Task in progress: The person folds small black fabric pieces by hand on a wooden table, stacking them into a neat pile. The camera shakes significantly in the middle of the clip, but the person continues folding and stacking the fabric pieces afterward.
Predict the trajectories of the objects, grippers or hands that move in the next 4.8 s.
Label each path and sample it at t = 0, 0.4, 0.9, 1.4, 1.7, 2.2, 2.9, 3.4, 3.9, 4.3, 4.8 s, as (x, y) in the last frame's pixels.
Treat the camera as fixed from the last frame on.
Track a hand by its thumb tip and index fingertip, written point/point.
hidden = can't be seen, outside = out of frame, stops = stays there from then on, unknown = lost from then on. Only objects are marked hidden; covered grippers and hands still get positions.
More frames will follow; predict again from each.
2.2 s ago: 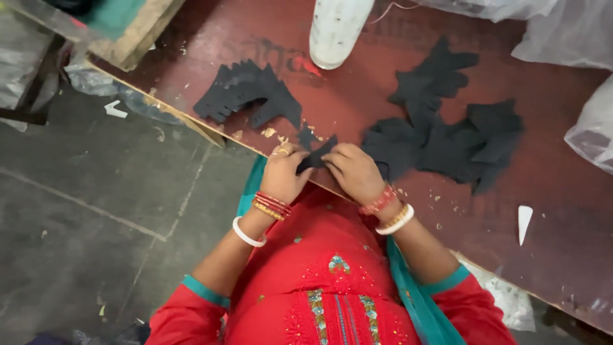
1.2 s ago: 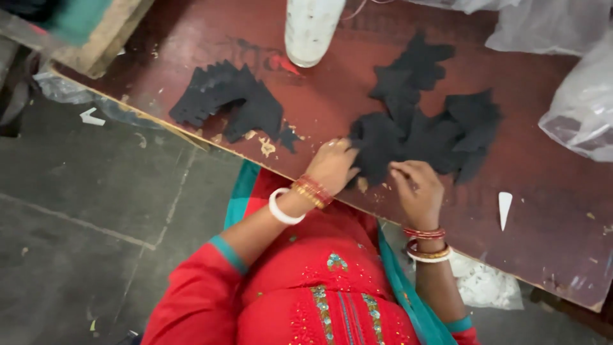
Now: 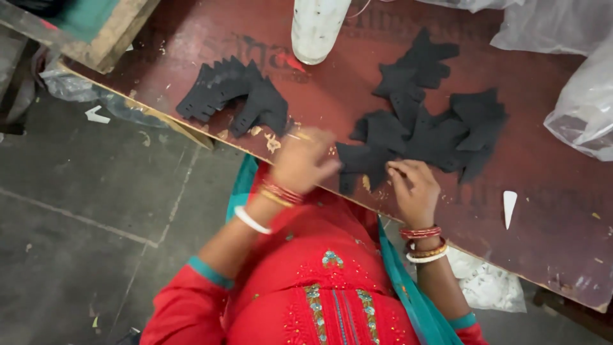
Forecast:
white plastic bottle: (317, 28) (317, 28) (317, 28) outside (383, 76) (439, 70) (362, 11) (351, 25) stops
black fabric piece: (312, 131) (269, 106) hidden hidden hidden hidden hidden hidden hidden hidden hidden
black fabric piece: (362, 161) (361, 162) (270, 103) stops
black fabric piece: hidden hidden (353, 158) (353, 158) (353, 158) (353, 158) (353, 158) (339, 155) (327, 157) (307, 130) (315, 116)
black fabric piece: hidden hidden hidden hidden hidden hidden hidden (389, 140) (389, 140) (389, 140) (361, 169)
left hand: (337, 165)/(328, 136) (358, 173)/(358, 156) (277, 125)/(252, 89) (363, 17)/outside (369, 99)/(379, 47) (433, 103)/(472, 80) (366, 27)/outside (330, 167)/(327, 132) (323, 168)/(322, 149) (315, 148)/(301, 122) (339, 182)/(341, 164)
right hand: (393, 171)/(393, 164) (375, 163)/(373, 157) (394, 192)/(395, 183) (396, 162)/(396, 150) (436, 101)/(441, 89) (467, 128)/(468, 119) (423, 78)/(426, 66) (391, 173)/(384, 166) (342, 160)/(334, 150) (409, 166)/(407, 158) (404, 179)/(403, 170)

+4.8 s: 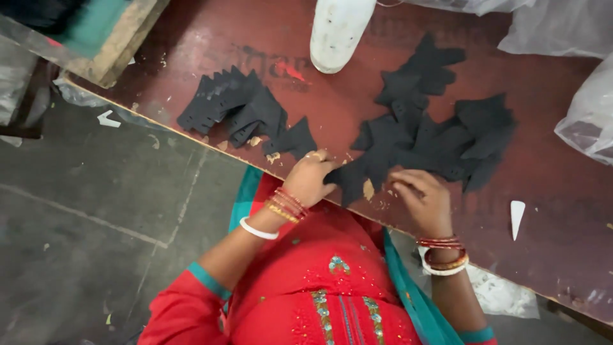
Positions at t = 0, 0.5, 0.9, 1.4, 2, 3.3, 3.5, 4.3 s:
black fabric piece: (352, 176) (335, 183) (313, 155) (288, 131) (288, 131) hidden hidden hidden
black fabric piece: hidden (372, 161) (372, 161) (356, 161) (296, 125) hidden hidden hidden
black fabric piece: hidden hidden hidden (381, 131) (386, 135) (303, 130) (296, 111) (296, 111)
black fabric piece: hidden hidden hidden hidden hidden (351, 160) (353, 160) (306, 136)
left hand: (333, 187)/(335, 169) (329, 185)/(329, 170) (309, 173)/(302, 146) (351, 176)/(349, 158) (391, 147)/(365, 129) (311, 157)/(300, 133) (346, 175)/(341, 154) (314, 152)/(310, 126)
right hand: (398, 184)/(396, 175) (349, 185)/(341, 175) (388, 186)/(384, 177) (367, 165)/(361, 154) (404, 162)/(404, 154) (397, 186)/(396, 178) (371, 177)/(369, 169) (419, 178)/(420, 170)

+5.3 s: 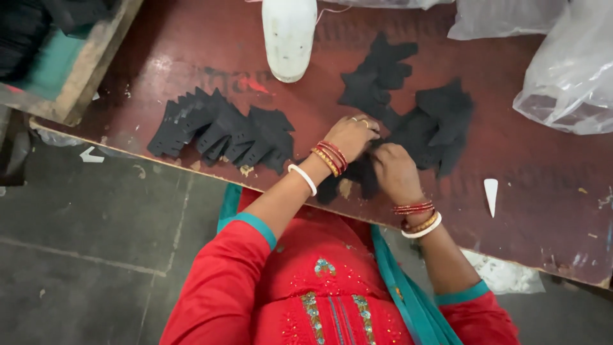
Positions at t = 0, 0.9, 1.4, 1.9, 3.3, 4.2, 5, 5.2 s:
black fabric piece: hidden hidden hidden (330, 177) (318, 157) (319, 162) (313, 177) (323, 169)
black fabric piece: hidden hidden hidden hidden (349, 173) (368, 186) (375, 181) (375, 181)
left hand: (366, 140)/(375, 137) (348, 180)/(345, 169) (345, 177)/(350, 160) (353, 146)/(368, 132) (339, 183)/(335, 171) (358, 194)/(351, 155) (304, 180)/(305, 158) (308, 182)/(307, 163)
right hand: (375, 160)/(374, 152) (368, 180)/(365, 173) (409, 195)/(410, 188) (415, 193)/(416, 186) (401, 192)/(402, 183) (384, 185)/(382, 177) (329, 182)/(323, 175) (339, 193)/(335, 186)

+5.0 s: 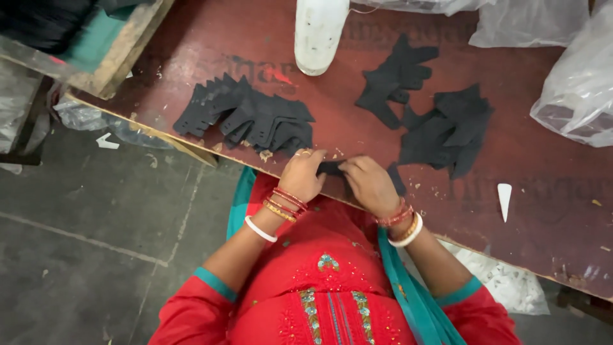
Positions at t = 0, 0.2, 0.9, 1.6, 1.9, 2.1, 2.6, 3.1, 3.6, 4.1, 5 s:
black fabric piece: (332, 170) (343, 163) (282, 134) hidden hidden hidden hidden hidden hidden hidden hidden
black fabric piece: (396, 179) (396, 179) (375, 176) (303, 122) (292, 121) (292, 121) hidden hidden hidden hidden hidden
black fabric piece: hidden hidden hidden hidden hidden hidden hidden hidden (346, 172) (336, 174) (291, 139)
black fabric piece: hidden hidden (418, 55) (418, 55) (429, 60) (422, 60) (397, 100) (355, 94) (392, 118) stops
left hand: (321, 173)/(324, 151) (325, 175)/(326, 156) (353, 186)/(348, 169) (312, 146)/(290, 96) (422, 90)/(425, 55) (425, 82)/(417, 46) (368, 96)/(383, 95) (359, 138)/(374, 145) (362, 189)/(382, 170) (344, 177)/(332, 158) (304, 156)/(290, 131)
right hand: (347, 176)/(342, 168) (356, 187)/(353, 180) (418, 168)/(422, 160) (451, 200)/(454, 195) (451, 200)/(455, 194) (453, 201)/(456, 195) (451, 204)/(455, 198) (453, 204)/(457, 198) (435, 202)/(438, 196) (385, 169)/(384, 161) (413, 175)/(411, 168)

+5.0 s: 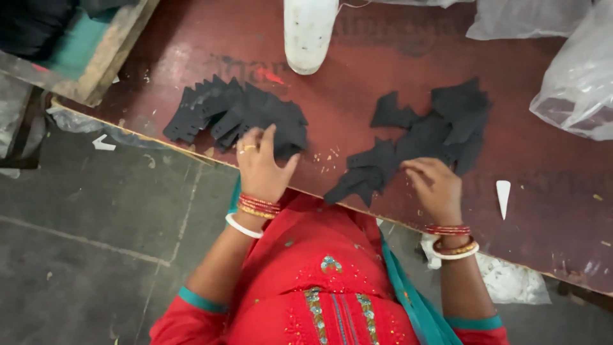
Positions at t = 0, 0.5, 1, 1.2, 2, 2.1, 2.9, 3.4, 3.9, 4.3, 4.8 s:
black fabric piece: (285, 136) (277, 124) hidden hidden hidden hidden hidden hidden hidden hidden hidden
black fabric piece: (375, 158) (365, 163) (292, 117) (291, 115) (291, 115) (291, 115) hidden hidden hidden hidden hidden
black fabric piece: hidden hidden (371, 160) (372, 161) (366, 149) (368, 151) (300, 122) hidden hidden hidden hidden
black fabric piece: hidden hidden hidden hidden (362, 175) (362, 175) (352, 168) (300, 132) (293, 126) hidden hidden
black fabric piece: (352, 187) (352, 187) (352, 187) (352, 187) (352, 187) (352, 187) (352, 187) (352, 187) (325, 187) (298, 126) (297, 117)
black fabric piece: (391, 113) (391, 113) (391, 113) (391, 113) (391, 113) (391, 113) (391, 113) (391, 113) (391, 113) (391, 113) (377, 113)
left hand: (298, 153)/(283, 127) (361, 165)/(352, 155) (319, 158)/(306, 139) (367, 181)/(355, 165) (354, 158)/(345, 150) (354, 158)/(348, 146) (346, 174)/(341, 160) (309, 162)/(292, 135) (324, 200)/(316, 187) (301, 148)/(284, 116) (369, 128)/(380, 127)
right hand: (410, 170)/(408, 163) (380, 160)/(376, 153) (401, 178)/(399, 171) (393, 165)/(390, 158) (380, 159)/(375, 152) (386, 170)/(382, 162) (355, 155)/(351, 148) (388, 185)/(386, 173) (338, 189)/(332, 180) (420, 199)/(424, 191) (425, 201)/(428, 194)

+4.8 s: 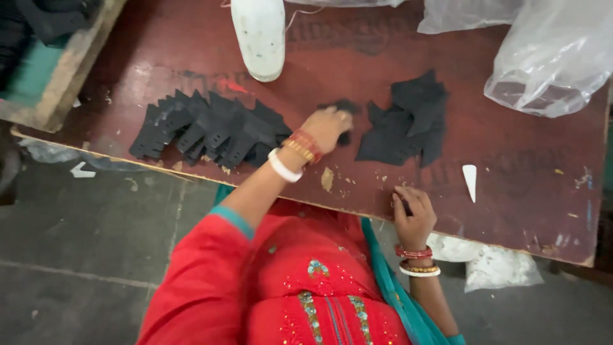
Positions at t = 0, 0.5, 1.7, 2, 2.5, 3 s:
black fabric piece: (343, 115) (325, 167) (260, 130) stops
bunch of black fabric pieces: (386, 137) (386, 137) (366, 151) (362, 172) (339, 165) (321, 164)
left hand: (338, 131)/(348, 129) (321, 183)/(314, 166) (322, 186)/(318, 177) (351, 195)/(355, 167) (349, 186)/(368, 169) (305, 177)/(289, 161)
right hand: (397, 195)/(399, 188) (346, 177)/(343, 169) (376, 162)/(375, 156) (384, 170)/(386, 162) (423, 170)/(428, 165) (409, 163)/(413, 155)

